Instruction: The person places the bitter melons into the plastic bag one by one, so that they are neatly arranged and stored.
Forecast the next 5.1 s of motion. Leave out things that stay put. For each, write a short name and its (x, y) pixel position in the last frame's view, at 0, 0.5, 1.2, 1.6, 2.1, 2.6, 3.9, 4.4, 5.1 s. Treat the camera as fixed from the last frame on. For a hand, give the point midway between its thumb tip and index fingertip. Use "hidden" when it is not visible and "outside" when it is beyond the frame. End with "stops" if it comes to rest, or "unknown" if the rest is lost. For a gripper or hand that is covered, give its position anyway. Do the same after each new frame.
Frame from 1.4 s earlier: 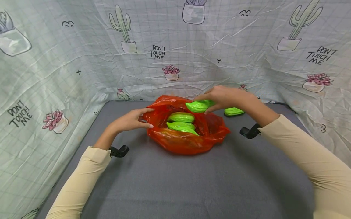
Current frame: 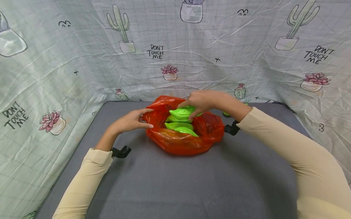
green bitter melon: (183, 113) (173, 117) stops
green bitter melon: (227, 114) (227, 114) (227, 114) (227, 114) (227, 114) (227, 114) (234, 109) stops
right hand: (181, 115) (171, 119) (167, 120) (164, 121) (171, 116) (204, 102) (229, 108) (231, 112) (232, 111)

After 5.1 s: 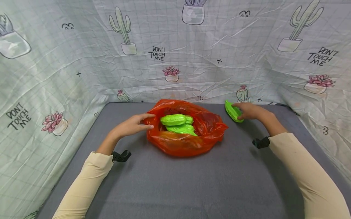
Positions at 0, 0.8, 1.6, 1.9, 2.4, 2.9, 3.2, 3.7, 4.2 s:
green bitter melon: (234, 112) (234, 116) (236, 117) (234, 116) (229, 113) (225, 111) (221, 110) (215, 111) (212, 111)
right hand: (234, 113) (230, 116) (232, 118) (230, 117) (225, 114) (221, 112) (217, 112) (211, 112) (208, 113)

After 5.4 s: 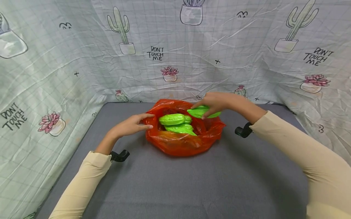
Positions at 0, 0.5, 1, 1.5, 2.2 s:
green bitter melon: (203, 113) (197, 113) (192, 112) (197, 117) (200, 119)
right hand: (196, 115) (190, 114) (185, 113) (184, 113) (193, 117)

